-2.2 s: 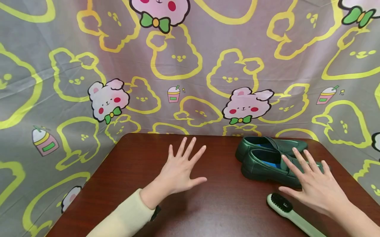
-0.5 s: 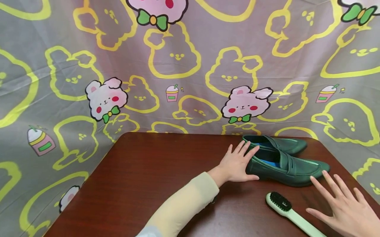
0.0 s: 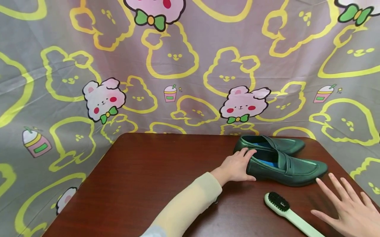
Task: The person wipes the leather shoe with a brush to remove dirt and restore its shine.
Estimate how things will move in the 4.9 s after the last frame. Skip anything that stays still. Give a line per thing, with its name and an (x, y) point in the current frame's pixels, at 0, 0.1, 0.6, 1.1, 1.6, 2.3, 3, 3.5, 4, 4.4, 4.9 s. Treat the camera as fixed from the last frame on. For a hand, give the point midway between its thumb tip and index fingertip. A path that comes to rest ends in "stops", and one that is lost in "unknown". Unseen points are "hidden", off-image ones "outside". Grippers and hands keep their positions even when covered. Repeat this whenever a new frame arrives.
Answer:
green leather loafer: (284, 169) (284, 169) (283, 169) (268, 170) (251, 171) (223, 178) (207, 179) (206, 177) stops
left hand: (257, 165) (256, 165) (254, 168) (240, 167) (224, 167) (195, 171) (179, 172) stops
right hand: (314, 194) (315, 194) (318, 195) (312, 187) (298, 173) (290, 172) (279, 172) (275, 174) (287, 195) (294, 209) (294, 214)

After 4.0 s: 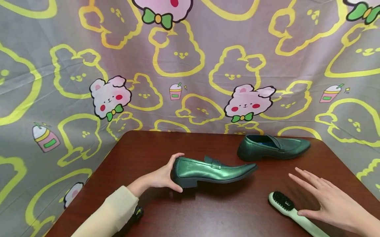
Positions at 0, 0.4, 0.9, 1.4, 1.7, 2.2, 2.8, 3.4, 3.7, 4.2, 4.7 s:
pale green shoe brush: (295, 214) (295, 214) (295, 214) (295, 211) (296, 210) (296, 206) (298, 181) (275, 158) (264, 151) (245, 146) (234, 146)
right hand: (292, 194) (299, 208) (299, 213) (298, 217) (298, 216) (298, 208) (298, 184) (276, 163) (264, 154) (248, 150) (236, 150)

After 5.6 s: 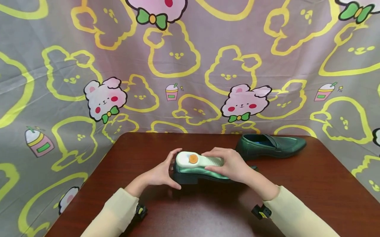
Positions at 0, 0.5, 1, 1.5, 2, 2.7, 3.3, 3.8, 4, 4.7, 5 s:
pale green shoe brush: (200, 161) (189, 169) (195, 150) (191, 174) (203, 151) (199, 160) (201, 171) (208, 156) (210, 152) (209, 170) (215, 149)
right hand: (203, 163) (191, 172) (198, 154) (195, 175) (205, 155) (202, 163) (205, 173) (211, 159) (214, 154) (213, 171) (218, 153)

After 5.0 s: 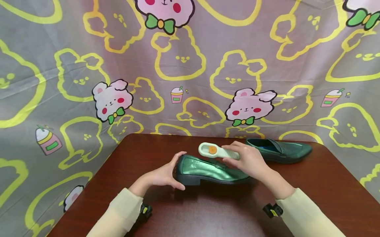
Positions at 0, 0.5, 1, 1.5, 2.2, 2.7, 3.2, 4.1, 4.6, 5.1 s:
pale green shoe brush: (219, 152) (213, 170) (221, 156) (217, 165) (227, 153) (226, 163) (228, 159) (226, 172) (235, 158) (231, 181)
right hand: (222, 157) (217, 172) (224, 160) (221, 168) (230, 157) (228, 167) (230, 163) (230, 174) (239, 163) (235, 182)

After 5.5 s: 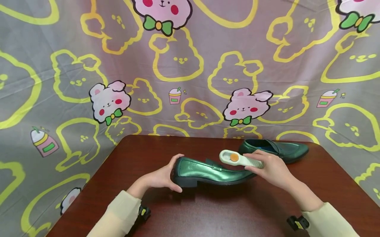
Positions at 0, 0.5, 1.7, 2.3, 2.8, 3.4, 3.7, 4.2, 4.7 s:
pale green shoe brush: (240, 159) (234, 181) (242, 174) (240, 178) (248, 168) (241, 181) (246, 175) (247, 172) (249, 172)
right hand: (244, 164) (238, 183) (245, 176) (243, 182) (251, 172) (244, 184) (249, 178) (250, 175) (252, 175)

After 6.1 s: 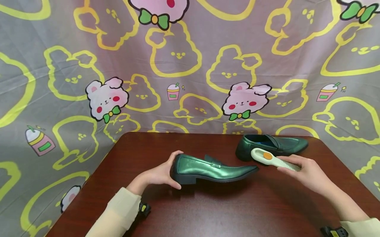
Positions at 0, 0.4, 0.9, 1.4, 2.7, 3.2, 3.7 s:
green leather loafer: (211, 170) (212, 171) (210, 173) (211, 178) (212, 181) stops
pale green shoe brush: (274, 160) (266, 161) (261, 161) (261, 162) (257, 161) (235, 161) (228, 158)
right hand: (277, 164) (269, 165) (264, 165) (264, 166) (259, 166) (238, 165) (229, 162)

